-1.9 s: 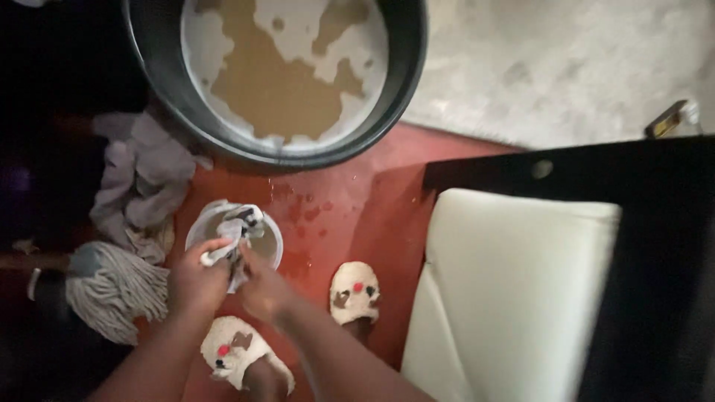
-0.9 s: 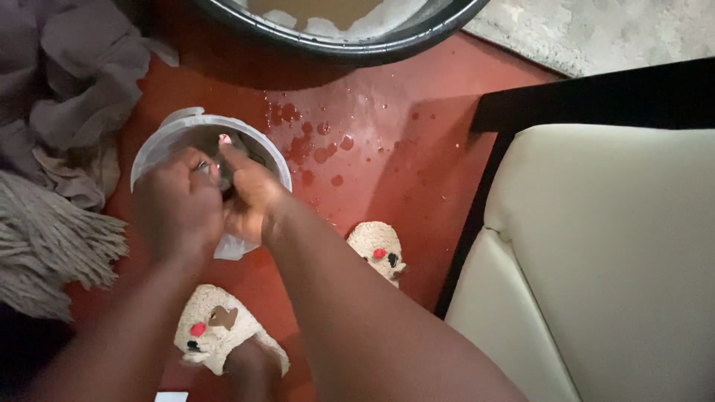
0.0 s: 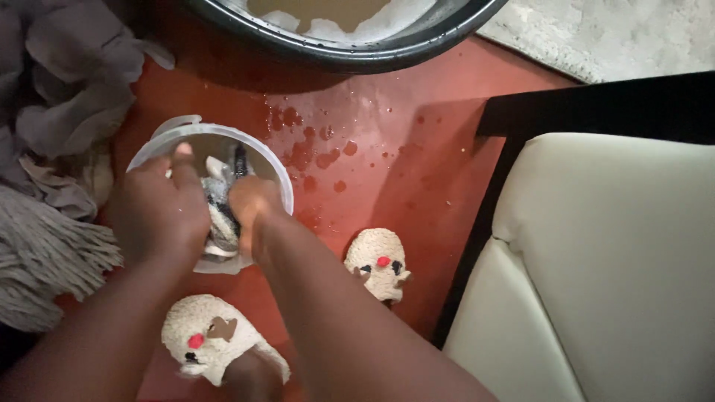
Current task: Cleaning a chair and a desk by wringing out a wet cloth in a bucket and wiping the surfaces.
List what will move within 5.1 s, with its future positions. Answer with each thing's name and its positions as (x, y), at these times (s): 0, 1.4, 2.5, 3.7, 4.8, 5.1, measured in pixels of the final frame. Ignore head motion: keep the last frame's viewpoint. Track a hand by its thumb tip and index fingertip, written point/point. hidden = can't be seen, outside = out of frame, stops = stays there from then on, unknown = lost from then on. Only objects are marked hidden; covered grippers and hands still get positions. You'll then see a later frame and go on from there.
black and white striped cloth: (221, 207) (187, 185) (193, 203) (188, 231) (223, 212) (226, 210)
left hand: (180, 152)/(187, 176) (191, 204)/(195, 220) (251, 216)/(228, 229) (219, 248)/(222, 269) (264, 221)/(247, 228) (266, 223)/(250, 227)
right hand: (239, 189)/(222, 194) (196, 157)/(224, 148) (191, 143)/(197, 158) (136, 171)/(96, 97) (212, 150)/(225, 159) (221, 146)/(228, 155)

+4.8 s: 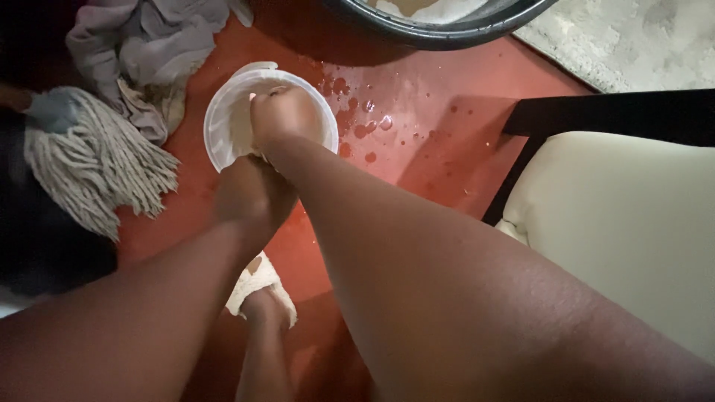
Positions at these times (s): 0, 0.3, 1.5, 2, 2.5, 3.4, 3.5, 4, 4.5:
black and white striped cloth: (259, 155) (261, 154) (256, 156) (264, 152) (272, 148) (270, 141) (270, 140) (259, 141) (277, 146)
left hand: (298, 168)/(279, 173) (300, 169)/(281, 173) (294, 167)/(276, 176) (294, 169)/(280, 173) (288, 166)/(264, 149) (272, 153)/(280, 163) (271, 152)/(279, 165) (252, 155)/(260, 173) (302, 166)/(289, 178)
right hand: (257, 96)/(265, 108) (264, 94)/(266, 105) (257, 96)/(262, 104) (267, 98)/(272, 105) (282, 89)/(290, 104) (283, 83)/(255, 97) (283, 83)/(250, 94) (241, 78)/(216, 30) (226, 65)/(210, 77)

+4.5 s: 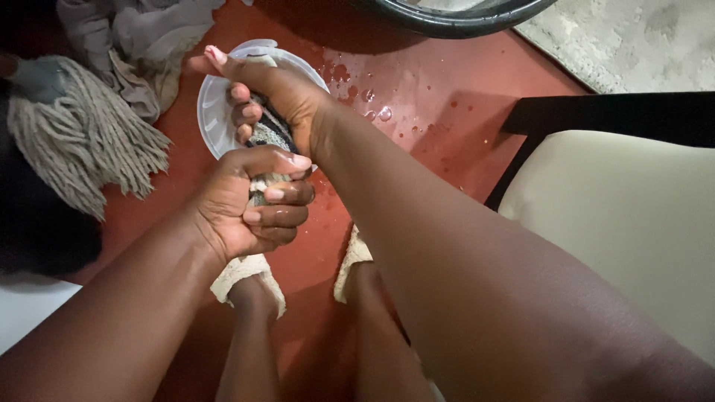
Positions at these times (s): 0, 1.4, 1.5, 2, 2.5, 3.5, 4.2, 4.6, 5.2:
black and white striped cloth: (268, 140) (275, 144) (275, 147) (263, 151) (258, 149) (237, 140) (204, 140) (234, 138) (210, 171)
left hand: (295, 160)/(282, 173) (306, 175)/(291, 181) (310, 182)/(303, 183) (305, 155)/(283, 174) (261, 151)/(246, 156) (224, 169)/(250, 196) (261, 185)/(249, 196) (262, 184)/(245, 187) (250, 212)/(220, 193)
right hand: (214, 53)/(195, 65) (246, 26)/(260, 96) (235, 31)/(262, 95) (238, 55)/(243, 105) (277, 47)/(264, 89) (186, 41)/(125, 2) (146, 88)/(198, 118) (211, 87)/(238, 110) (206, 58)/(198, 105)

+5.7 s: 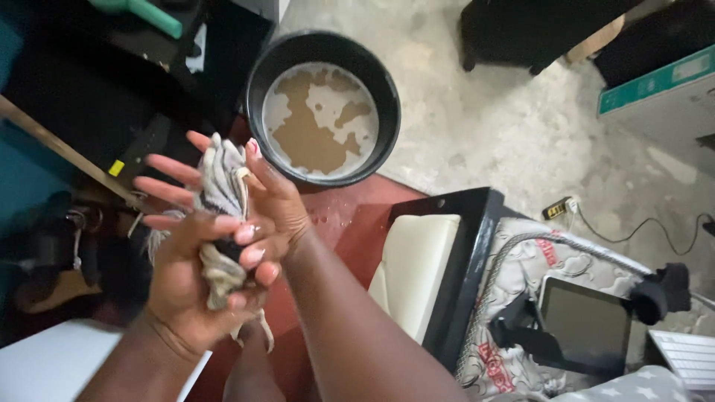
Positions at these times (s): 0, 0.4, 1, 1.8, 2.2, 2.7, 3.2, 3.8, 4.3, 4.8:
black and white striped cloth: (225, 212) (182, 239) (188, 220) (220, 193) (236, 179) (207, 145) (188, 202) (215, 192) (224, 189) (238, 188)
left hand: (231, 220)/(246, 237) (177, 276)/(198, 304) (253, 229)/(241, 249) (254, 205)/(231, 197) (266, 209)/(232, 173) (225, 187)/(200, 215) (222, 239)/(195, 265) (256, 217)/(247, 206) (260, 197)/(242, 188) (258, 218)/(221, 181)
right hand: (256, 140)/(189, 134) (121, 117)/(69, 65) (104, 143)/(163, 202) (210, 96)/(214, 150) (254, 73)/(250, 110) (236, 58)/(166, 52) outside (155, 89)/(186, 161) (229, 92)/(226, 146) (263, 96)/(247, 132)

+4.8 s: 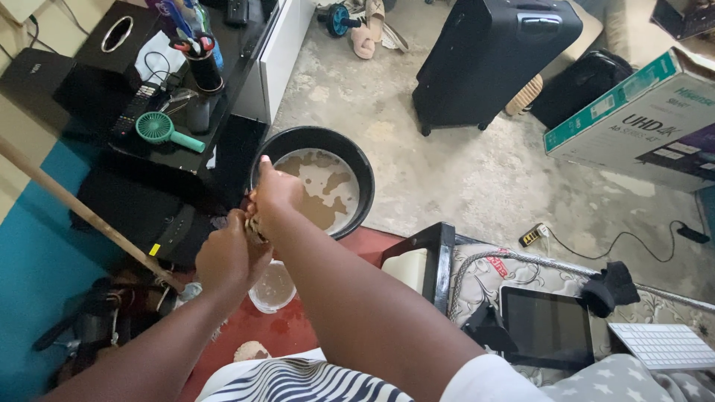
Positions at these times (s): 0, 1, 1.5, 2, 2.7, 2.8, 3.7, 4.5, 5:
black and white striped cloth: (254, 226) (245, 203) (231, 208) (231, 231) hidden hidden (269, 207) (254, 208) (266, 207)
left hand: (271, 245)/(240, 223) (258, 219)/(262, 217) (233, 240)/(242, 251) (270, 249)/(256, 263) (252, 246)/(255, 242) (272, 235)/(255, 221) (287, 220)/(254, 217) (244, 189)/(244, 194) (259, 187)/(255, 190)
right hand: (262, 158)/(254, 184) (260, 160)/(251, 173) (216, 161)/(175, 97) (159, 141)/(204, 185) (223, 163)/(236, 193) (234, 162)/(242, 194) (265, 185)/(276, 193) (272, 181)/(266, 168) (283, 176)/(266, 187)

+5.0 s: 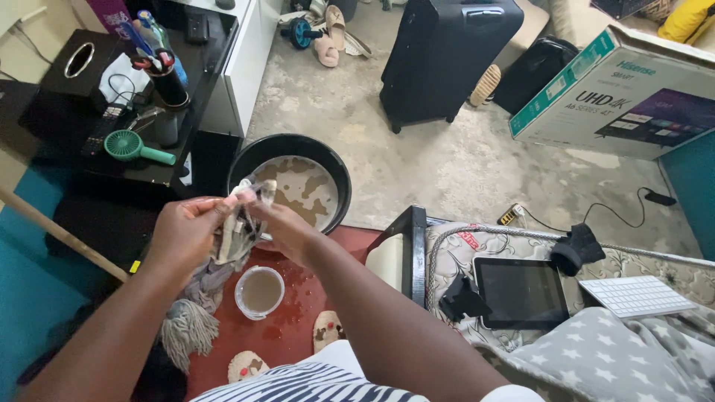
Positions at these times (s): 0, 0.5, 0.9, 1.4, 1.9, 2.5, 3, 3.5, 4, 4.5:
black and white striped cloth: (242, 222) (250, 225) (256, 226) (252, 215) (230, 224) (251, 217) (250, 216) (233, 190) (236, 215) (231, 204)
left hand: (232, 203)/(230, 206) (217, 189)/(217, 201) (241, 211)/(223, 199) (242, 207)/(246, 207) (208, 167)/(201, 159) (223, 183)/(227, 186) (221, 199)/(214, 187) (210, 186)/(234, 186) (211, 177)/(264, 182) (168, 159)/(229, 154)
right hand: (258, 191)/(243, 203) (263, 197)/(255, 217) (278, 188)/(267, 200) (267, 198)/(287, 157) (246, 226)/(260, 217) (275, 181)/(271, 181) (279, 185)/(278, 185) (200, 214)/(182, 201) (231, 196)/(262, 168) (257, 190)/(261, 191)

